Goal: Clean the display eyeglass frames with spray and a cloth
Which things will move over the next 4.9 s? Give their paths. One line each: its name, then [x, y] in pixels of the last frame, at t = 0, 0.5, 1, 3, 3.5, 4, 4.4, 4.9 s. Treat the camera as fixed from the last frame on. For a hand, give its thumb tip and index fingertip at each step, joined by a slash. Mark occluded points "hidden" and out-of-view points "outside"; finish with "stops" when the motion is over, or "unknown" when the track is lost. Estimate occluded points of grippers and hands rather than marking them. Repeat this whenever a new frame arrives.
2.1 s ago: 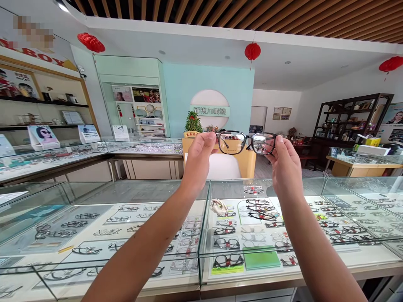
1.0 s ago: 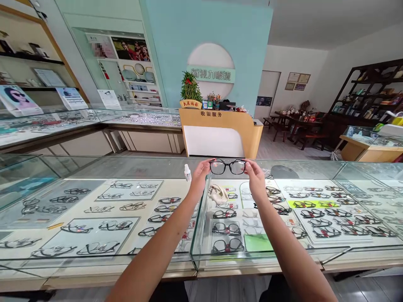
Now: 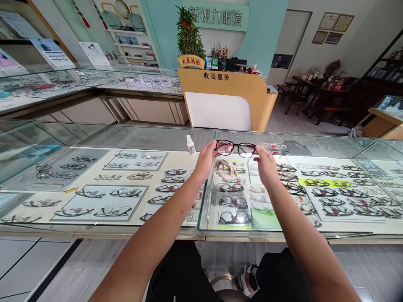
black rectangular eyeglasses: [236, 148] [235, 150] [231, 146] [280, 158] stops
dark round eyeglasses with red tag: [276, 151] [276, 151] [276, 151] [285, 150] [278, 148] [291, 140] [243, 141] [235, 153]
left hand: [216, 139]/[223, 144] [217, 139]/[223, 146] [229, 146]/[228, 153] [279, 155]/[278, 152] [275, 150]/[276, 149] [292, 139]/[289, 139] [249, 142]/[242, 145] [233, 154]/[231, 155]
right hand: [256, 147]/[251, 151] [254, 148]/[249, 149] [242, 159]/[238, 150] [233, 169]/[228, 168] [234, 168]/[227, 163] [234, 165]/[232, 163] [238, 162]/[236, 159] [238, 158]/[237, 159]

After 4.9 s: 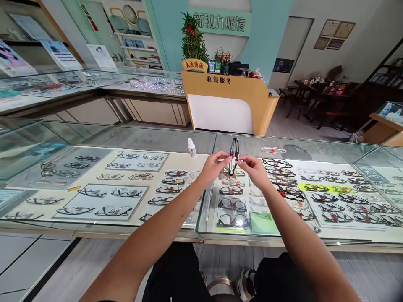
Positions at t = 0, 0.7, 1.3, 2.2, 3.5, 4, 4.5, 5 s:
dark round eyeglasses with red tag: [234, 157] [231, 155] [236, 160] [231, 154] [237, 155] [241, 153] [246, 154] [233, 162]
small white spray bottle: [192, 148] [192, 148] [192, 148] [192, 148] [192, 148] [192, 147] [200, 153] [214, 159]
left hand: [233, 158]/[231, 158] [228, 156]/[228, 157] [233, 161]/[232, 162] [228, 154]/[227, 156] [232, 158]/[232, 160] [199, 148]/[193, 144] [187, 135]/[200, 159] [220, 152]/[215, 166]
right hand: [237, 161]/[237, 162] [255, 151]/[254, 150] [243, 157]/[247, 158] [247, 158]/[249, 152] [233, 165]/[231, 162] [239, 162]/[234, 160] [244, 159]/[239, 159] [233, 168]/[225, 170]

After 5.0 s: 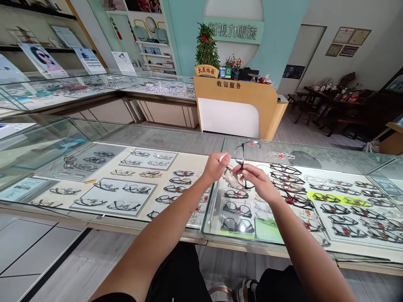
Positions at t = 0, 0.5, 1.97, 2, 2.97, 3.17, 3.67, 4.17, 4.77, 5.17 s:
dark round eyeglasses with red tag: [242, 164] [249, 161] [258, 156] [258, 155] [260, 155] [259, 156] [258, 156] [252, 160] stops
small white spray bottle: [224, 160] [226, 162] [202, 148] stops
beige cleaning cloth: [232, 178] [232, 178] [232, 178] [232, 178] [239, 177] [238, 175] [231, 164] [232, 161] stops
left hand: [230, 153]/[224, 167] [234, 156]/[226, 170] [206, 152]/[203, 147] [206, 152]/[203, 147] [244, 183]/[236, 180] [240, 181]/[237, 180] [233, 164]/[233, 155] [230, 161]/[234, 151] [233, 158]/[233, 151] [234, 168]/[234, 148]
right hand: [242, 170]/[234, 172] [249, 166]/[239, 165] [258, 159]/[251, 157] [258, 159]/[251, 157] [259, 158]/[252, 156] [259, 158]/[252, 156] [259, 158]/[251, 157] [254, 162]/[246, 163] stops

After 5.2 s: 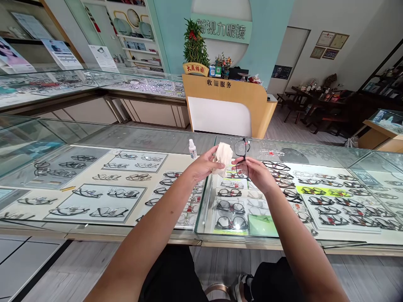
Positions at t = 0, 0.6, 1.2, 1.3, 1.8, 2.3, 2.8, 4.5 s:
dark round eyeglasses with red tag: [242, 158] [242, 159] [239, 161] [239, 162] [249, 155] [246, 157] [242, 159] [235, 167]
beige cleaning cloth: [223, 158] [223, 157] [233, 172] [233, 172] [230, 168] [223, 158] [221, 155] hidden
left hand: [226, 167]/[225, 147] [226, 168]/[226, 147] [229, 189]/[239, 165] [229, 188]/[239, 163] [236, 168]/[234, 163] [226, 155]/[223, 151] [219, 151]/[220, 145] unknown
right hand: [245, 161]/[237, 161] [245, 161]/[237, 162] [240, 166]/[232, 166] [240, 165]/[232, 165] [250, 156]/[242, 155] [247, 159]/[239, 159] [244, 161]/[236, 162] [235, 170]/[227, 174]

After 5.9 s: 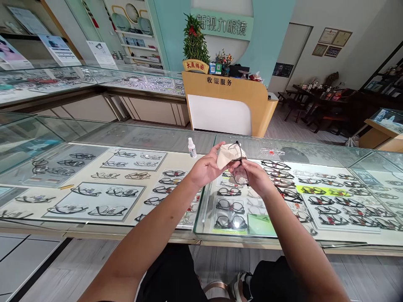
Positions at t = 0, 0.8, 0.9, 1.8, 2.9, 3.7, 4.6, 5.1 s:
dark round eyeglasses with red tag: [239, 162] [239, 164] [239, 164] [232, 170] [234, 167] stops
left hand: [217, 166]/[227, 144] [230, 162]/[235, 146] [231, 162]/[235, 147] [229, 153]/[222, 156] [233, 158]/[228, 164] [234, 158]/[232, 161] [230, 156]/[230, 157] [224, 148]/[225, 157]
right hand: [242, 162]/[233, 168] [241, 164]/[233, 171] [241, 165]/[233, 171] [232, 171]/[226, 179] [235, 170]/[230, 176] [234, 171]/[228, 178] [236, 168]/[229, 176] [234, 171]/[226, 178]

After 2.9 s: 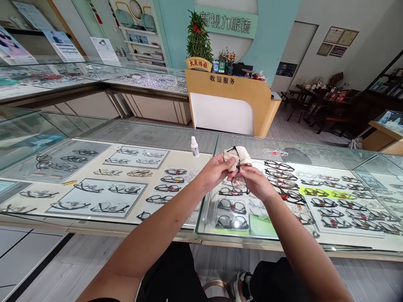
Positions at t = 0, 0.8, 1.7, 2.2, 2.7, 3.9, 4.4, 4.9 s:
dark round eyeglasses with red tag: [238, 167] [238, 166] [240, 165] [240, 165] [250, 155] [229, 169] [233, 151] [237, 153]
beige cleaning cloth: [237, 158] [234, 159] [234, 157] [231, 156] [223, 159] [223, 183] [225, 176] [228, 178]
left hand: [238, 158]/[233, 164] [239, 159]/[236, 161] [235, 157]/[234, 157] [229, 148]/[229, 157] [217, 143]/[224, 148] [227, 177]/[225, 175] [234, 159]/[230, 164] [238, 161]/[238, 161]
right hand: [239, 170]/[234, 177] [239, 171]/[232, 178] [241, 169]/[233, 176] [239, 171]/[230, 179] [248, 168]/[239, 168] [242, 171]/[236, 174] [243, 150]/[241, 151] [237, 156]/[233, 161]

